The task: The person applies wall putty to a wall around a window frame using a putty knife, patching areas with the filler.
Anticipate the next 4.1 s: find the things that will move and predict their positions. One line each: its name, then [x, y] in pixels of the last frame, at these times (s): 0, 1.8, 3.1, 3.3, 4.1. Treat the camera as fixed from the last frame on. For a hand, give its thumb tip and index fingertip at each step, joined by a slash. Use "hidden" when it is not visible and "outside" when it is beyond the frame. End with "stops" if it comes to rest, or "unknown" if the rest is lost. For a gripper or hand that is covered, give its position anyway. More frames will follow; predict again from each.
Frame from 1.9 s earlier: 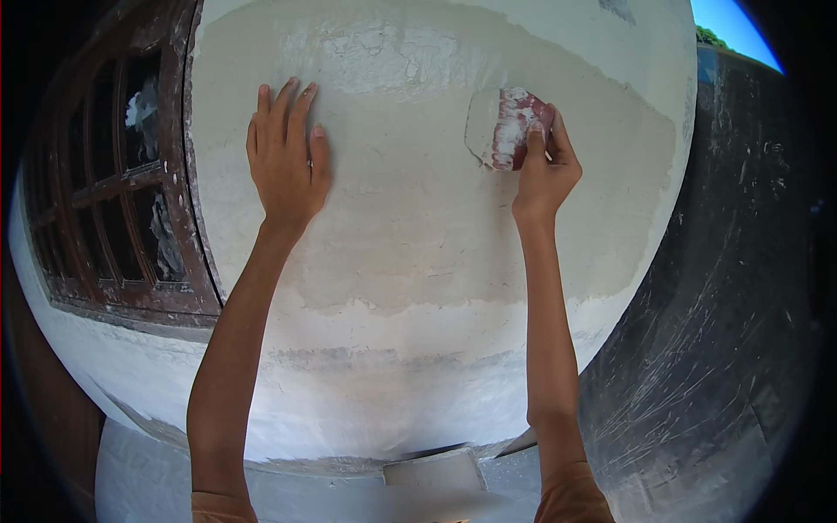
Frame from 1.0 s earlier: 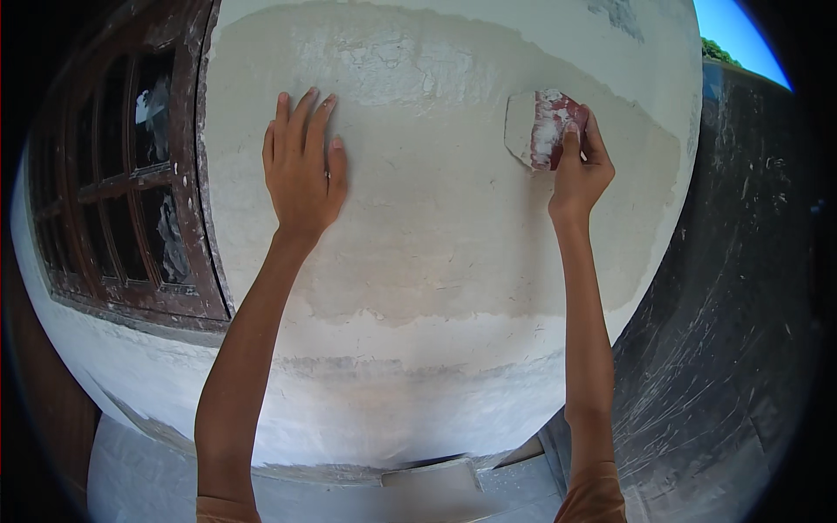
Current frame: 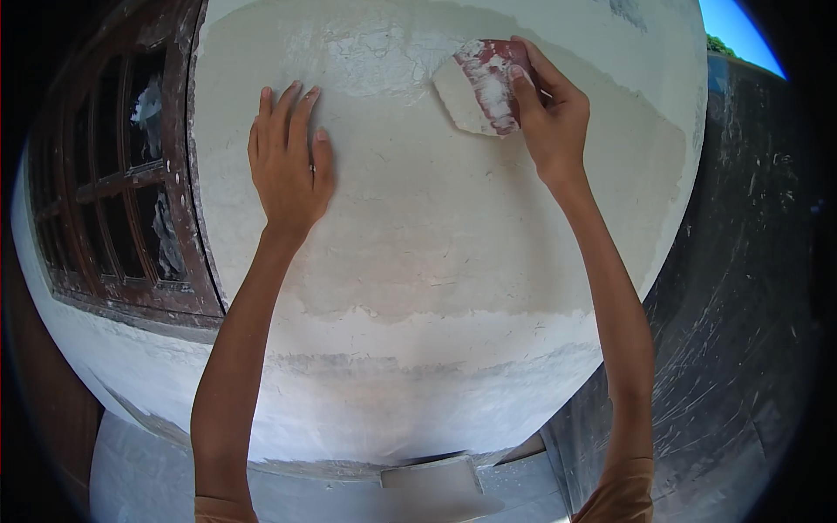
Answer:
red putty knife smeared with filler: [481, 86] [484, 99] [570, 166] [508, 148] [549, 116]
right hand: [515, 78]/[517, 46] [532, 90]/[538, 65] [587, 169]/[600, 156] [549, 154]/[565, 135] [573, 115]/[581, 100]

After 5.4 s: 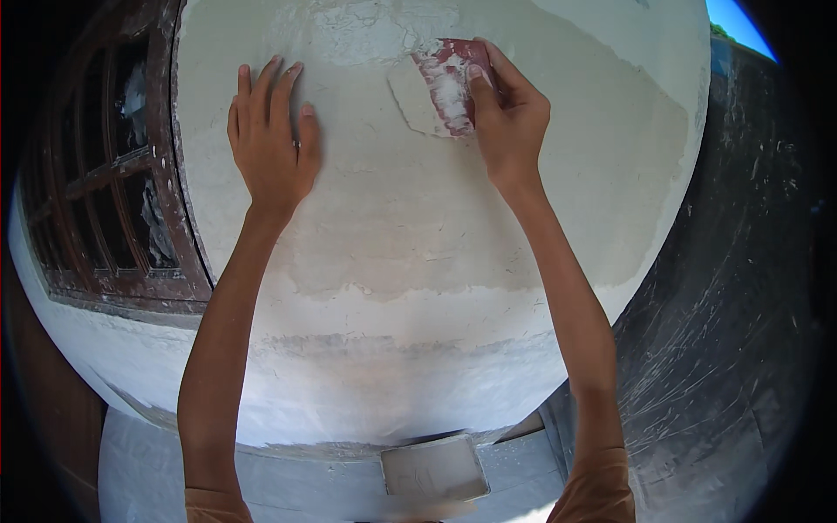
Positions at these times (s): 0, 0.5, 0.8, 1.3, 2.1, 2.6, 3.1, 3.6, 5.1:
red putty knife smeared with filler: [437, 88] [476, 101] [487, 105] [564, 127] [474, 382] [458, 479] [436, 494] [438, 497] [420, 505]
left hand: [308, 109]/[302, 69] [305, 111]/[301, 70] [317, 110]/[316, 71] [322, 118]/[325, 76] [345, 389]/[337, 365] [380, 498]/[367, 485] [392, 516]/[379, 516] [396, 512]/[396, 511] unknown
right hand: [511, 70]/[519, 46] [520, 102]/[531, 79] [530, 110]/[541, 90] [594, 133]/[607, 120] [490, 375]/[493, 360] [463, 476]/[465, 466] [443, 494]/[438, 489] [446, 497]/[441, 492] [427, 503]/[420, 500]

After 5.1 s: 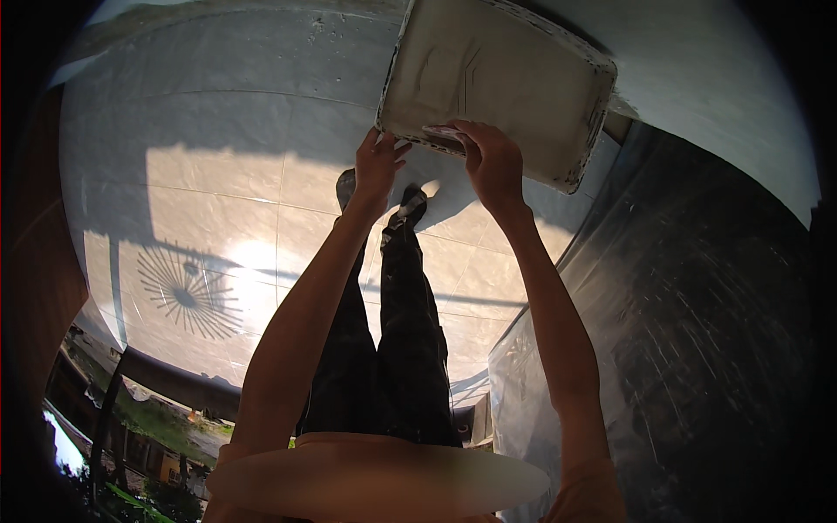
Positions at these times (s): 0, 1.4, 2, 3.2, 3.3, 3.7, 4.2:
red putty knife smeared with filler: [447, 132] [466, 125] [466, 136] [666, 57] hidden hidden hidden
right hand: [462, 137]/[454, 121] [481, 134]/[473, 118] [484, 142]/[476, 124] [713, 97]/[694, 70] unknown

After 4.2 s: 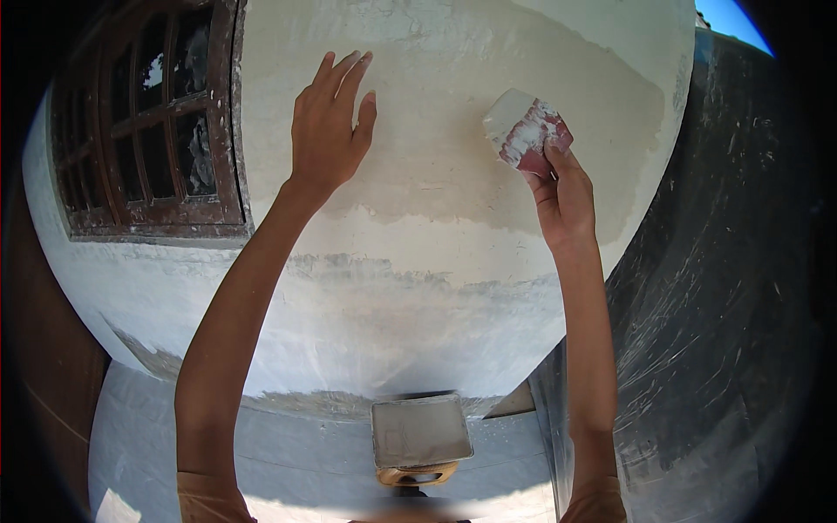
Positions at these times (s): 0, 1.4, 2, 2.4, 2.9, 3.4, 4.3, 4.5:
red putty knife smeared with filler: [527, 132] [387, 91] [421, 62] [405, 59] [458, 49] [405, 47] [479, 75] [422, 72]
left hand: [367, 97]/[367, 59] [316, 77]/[315, 44] [321, 75]/[322, 42] [319, 79]/[318, 46] stops
right hand: [551, 141]/[541, 129] [391, 131]/[366, 106] [445, 64]/[461, 36] [433, 58]/[450, 32] [464, 44]/[482, 29] [439, 43]/[453, 25] [484, 70]/[504, 56] [453, 70]/[472, 53]

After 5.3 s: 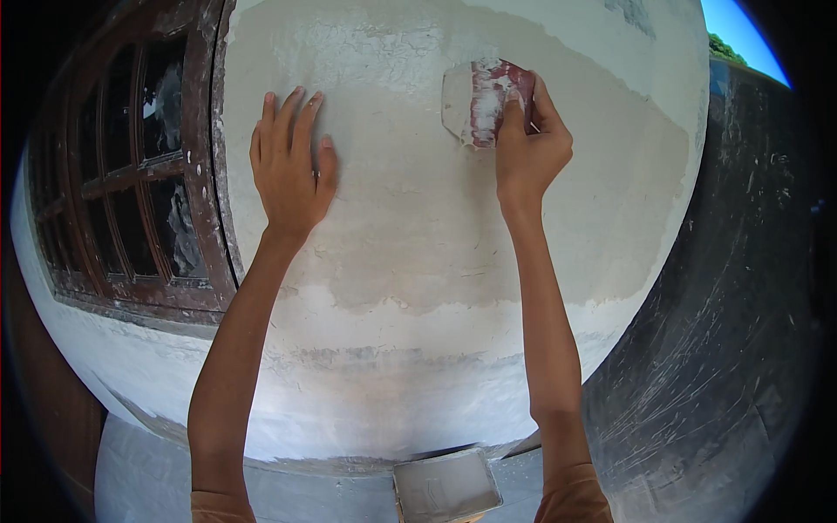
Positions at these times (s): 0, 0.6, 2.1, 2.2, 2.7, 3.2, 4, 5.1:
red putty knife smeared with filler: [484, 103] [471, 129] [429, 106] [470, 114] [486, 125] [510, 97] [429, 97] [519, 37]
right hand: [520, 103]/[535, 81] [515, 131]/[532, 108] [476, 106]/[492, 78] [508, 117]/[523, 95] [522, 130]/[538, 110] [528, 93]/[538, 72] [457, 67]/[444, 38] [555, 28]/[560, 6]

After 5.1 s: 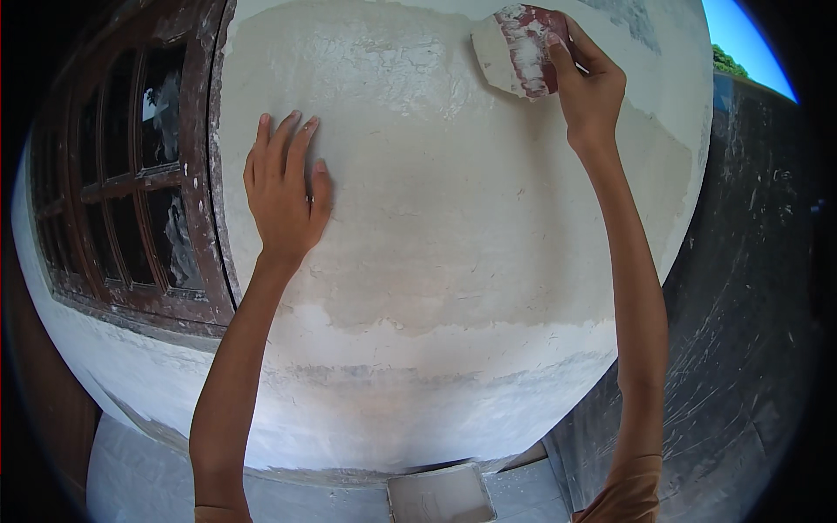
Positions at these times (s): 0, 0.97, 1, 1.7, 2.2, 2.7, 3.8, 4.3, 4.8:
red putty knife smeared with filler: [518, 51] [416, 110] [403, 118] [535, 98] [546, 135] [522, 158] [474, 144] [518, 145] [549, 163]
right hand: [556, 41]/[561, 18] [465, 83]/[464, 50] [430, 102]/[424, 66] [551, 91]/[563, 70] [575, 139]/[585, 125] [548, 162]/[561, 143] [502, 145]/[516, 126] [546, 148]/[561, 130] [572, 166]/[584, 152]

